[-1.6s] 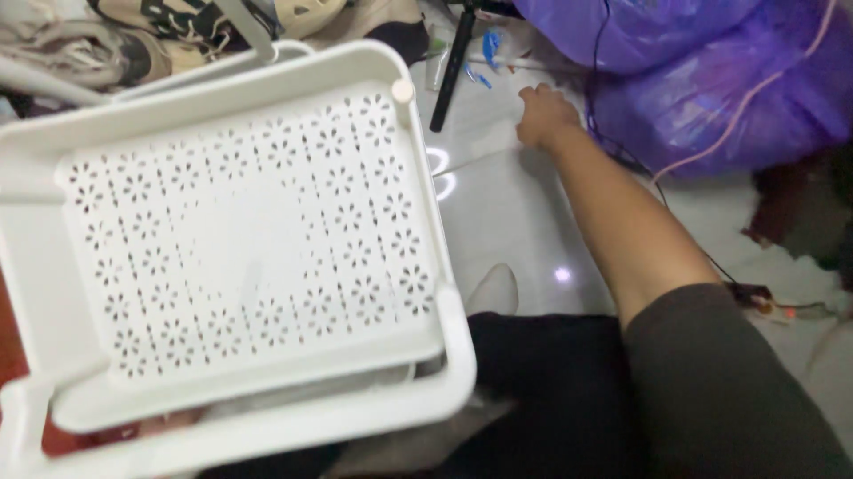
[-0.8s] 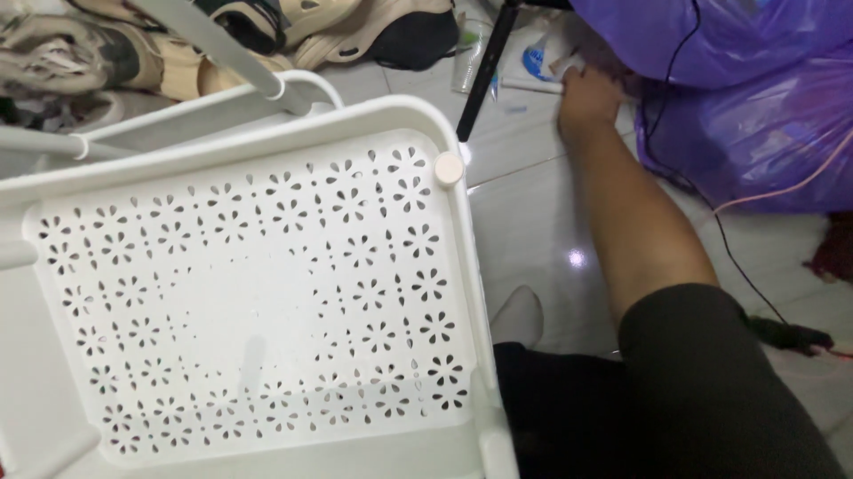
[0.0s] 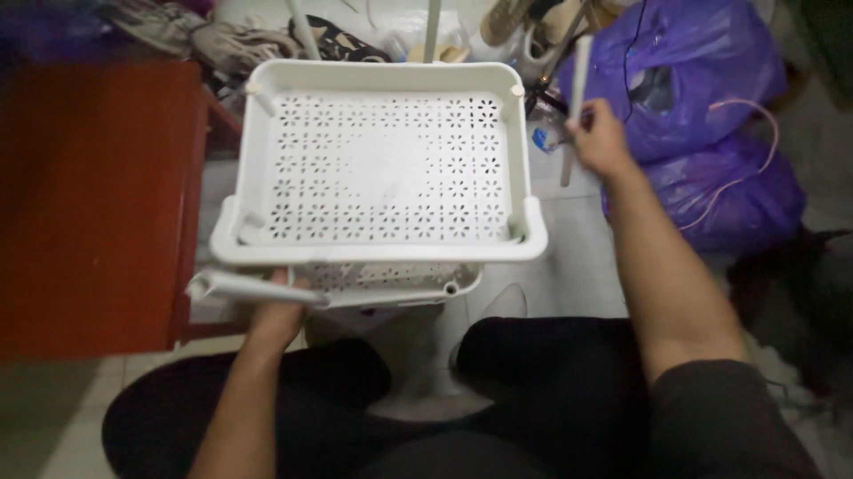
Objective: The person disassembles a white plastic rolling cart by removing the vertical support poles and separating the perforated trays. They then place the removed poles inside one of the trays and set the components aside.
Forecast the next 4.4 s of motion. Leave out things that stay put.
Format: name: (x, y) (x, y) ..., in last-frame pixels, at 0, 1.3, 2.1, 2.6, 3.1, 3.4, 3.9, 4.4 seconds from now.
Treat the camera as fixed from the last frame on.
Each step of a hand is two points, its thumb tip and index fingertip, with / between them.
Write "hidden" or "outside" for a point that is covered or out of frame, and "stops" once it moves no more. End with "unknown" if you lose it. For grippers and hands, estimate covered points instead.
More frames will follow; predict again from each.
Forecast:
white perforated tray with handle: (384, 166) (362, 180) (379, 189) stops
white perforated tray with sockets: (380, 282) (377, 300) stops
white support pole: (576, 109) (392, 216) hidden hidden hidden hidden hidden hidden
white support pole: (256, 289) (256, 289) (256, 289) (268, 308) (274, 303) (270, 305) (265, 310) (263, 318)
left hand: (304, 286)/(298, 269) (275, 289)/(259, 274) (263, 310)/(257, 303) (338, 322)/(318, 300) (338, 316)/(323, 296) (337, 315)/(324, 295) (332, 312)/(323, 293) (340, 313)/(324, 296)
right hand: (570, 123)/(582, 111) (433, 226)/(416, 211) (332, 250)/(295, 202) (272, 305)/(213, 255) (281, 295)/(253, 270) (284, 289)/(255, 269) (285, 288)/(264, 263) (288, 290)/(265, 278)

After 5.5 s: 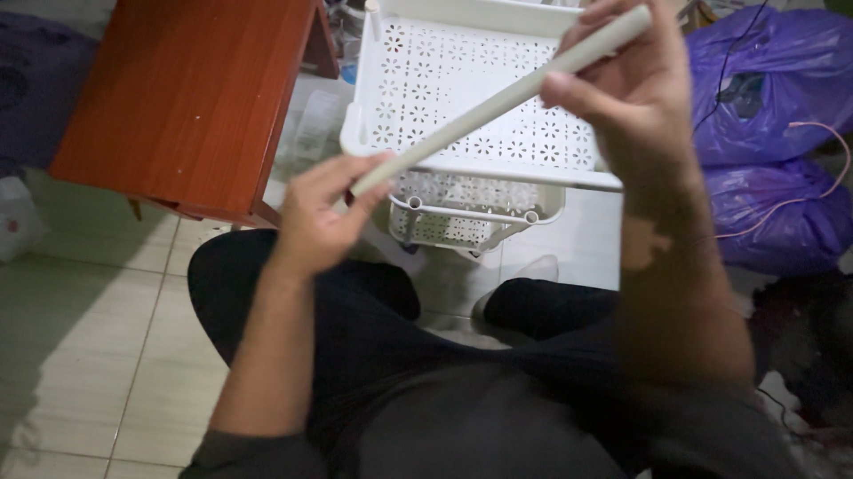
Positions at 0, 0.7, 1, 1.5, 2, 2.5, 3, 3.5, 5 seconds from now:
white perforated tray with handle: (486, 90) (486, 90) (486, 90) (486, 90) (522, 119) (531, 151) (533, 175) (508, 168) (511, 181)
white perforated tray with sockets: (473, 197) (473, 197) (473, 197) (473, 197) (486, 223) (500, 267) (524, 284) (497, 67) (497, 67)
white support pole: (496, 106) (494, 137) (494, 162) (515, 216) stops
left hand: (388, 188)/(387, 158) (427, 138)/(436, 121) (431, 148)/(439, 130) (314, 86)/(334, 78) (390, 144)/(418, 136) (397, 166)/(411, 169) (412, 136)/(396, 90) (426, 139)/(417, 80) (442, 216)/(464, 169)
right hand: (550, 75)/(582, 26) (571, 154)/(564, 135) (561, 167)/(555, 146) (733, 112)/(716, 113) (607, 180)/(562, 157) (608, 192)/(582, 186) (656, 213)/(633, 208) unknown

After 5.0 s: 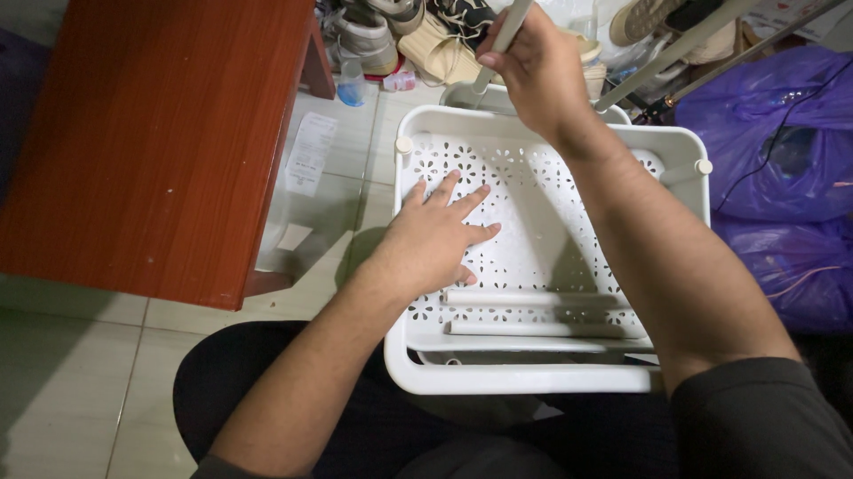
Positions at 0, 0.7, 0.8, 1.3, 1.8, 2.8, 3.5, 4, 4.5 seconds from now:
white perforated tray with handle: (549, 246) (552, 246) (553, 237) (553, 237) (553, 237) (552, 246) (550, 245) (554, 245) (567, 240)
white support pole: (507, 33) (521, 23) (531, 21) (567, 195) (554, 261) (579, 271) stops
white support pole: (673, 51) (673, 51) (673, 51) (673, 51) (673, 51) (689, 60) (681, 66) (715, 64) (574, 222)
left hand: (469, 287)/(497, 232) (481, 263)/(502, 217) (493, 231)/(502, 194) (487, 203)/(491, 168) (491, 261)/(495, 248) (481, 287)/(503, 254) (483, 287)/(503, 252) (489, 276)/(506, 244) (487, 201)/(490, 193)
right hand: (484, 57)/(492, 32) (505, 28)/outside (522, 44)/(529, 22) (612, 216)/(601, 195) (595, 274)/(583, 252) (669, 48)/(678, 31) (667, 56)/(671, 46) (690, 49)/(688, 52) (596, 232)/(580, 203)

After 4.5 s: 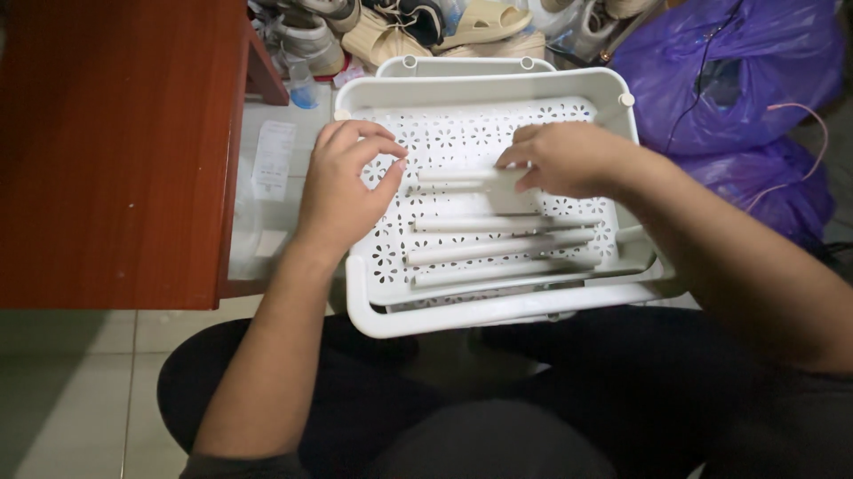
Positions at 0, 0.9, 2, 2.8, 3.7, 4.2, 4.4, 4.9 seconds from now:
white perforated tray with handle: (493, 200) (494, 178) (476, 178) (369, 86) (134, 106) (113, 122) (116, 129) (115, 113)
white perforated tray with sockets: (467, 67) (479, 293) (470, 285) (371, 227) (153, 218) (150, 224) (145, 229) (123, 229)
white support pole: (486, 177) (67, 123) stops
left hand: (400, 168)/(400, 160) (366, 169)/(329, 114) (350, 201)/(333, 146) (296, 209)/(223, 170) (109, 203)/(36, 208) (90, 214)/(34, 224) (95, 219)/(42, 226) (81, 213)/(27, 207)
right hand: (515, 187)/(499, 164) (664, 178)/(670, 144) (653, 173)/(606, 161) (448, 200)/(463, 152) (215, 183)/(213, 134) (178, 167)/(190, 146) (168, 166)/(188, 145) (245, 220)/(239, 146)

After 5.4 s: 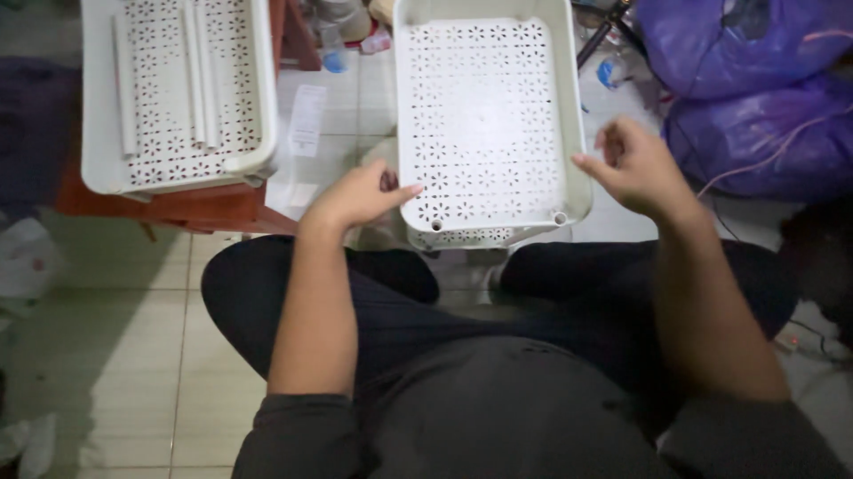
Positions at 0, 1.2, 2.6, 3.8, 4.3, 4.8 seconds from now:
white plastic rolling cart: (486, 120) (503, 70) (534, 69) (533, 55) stops
left hand: (419, 188)/(398, 181) (459, 147)/(460, 113) (541, 137)/(537, 132) (539, 123)/(530, 120) (523, 121)/(518, 114) (518, 124)/(514, 117)
right hand: (573, 163)/(593, 151) (486, 182)/(494, 158) (519, 138)/(514, 131) (513, 136)/(507, 126) (517, 138)/(510, 125) (511, 142)/(508, 132)

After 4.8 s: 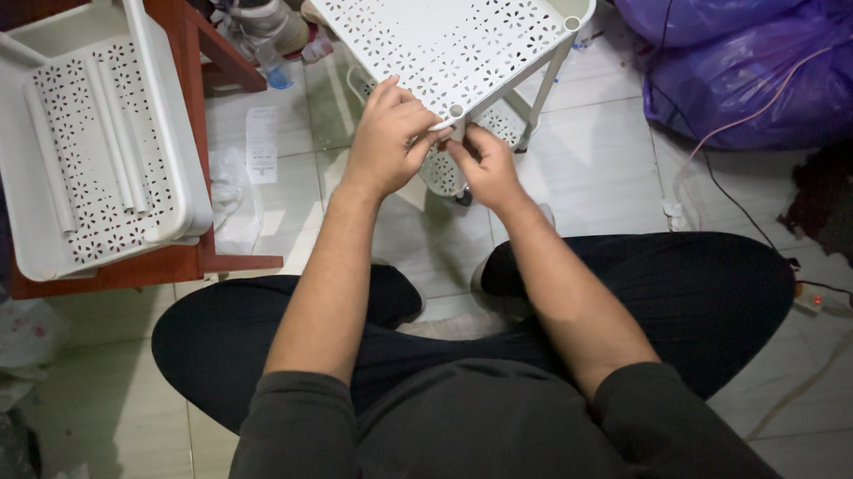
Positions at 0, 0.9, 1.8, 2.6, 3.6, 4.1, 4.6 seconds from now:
white plastic rolling cart: (453, 40) (449, 43) (449, 47) (392, 48) (393, 58) stops
left hand: (443, 133)/(437, 126) (441, 137)/(435, 128) (440, 143)/(431, 133) (390, 148)/(382, 100) (448, 107)/(450, 106) (440, 115)/(446, 110) (437, 115)/(443, 108)
right hand: (450, 145)/(446, 134) (449, 149)/(449, 138) (452, 165)/(459, 143) (468, 123)/(473, 94) (466, 110)/(457, 120) (457, 119)/(451, 118) (448, 124)/(438, 124)

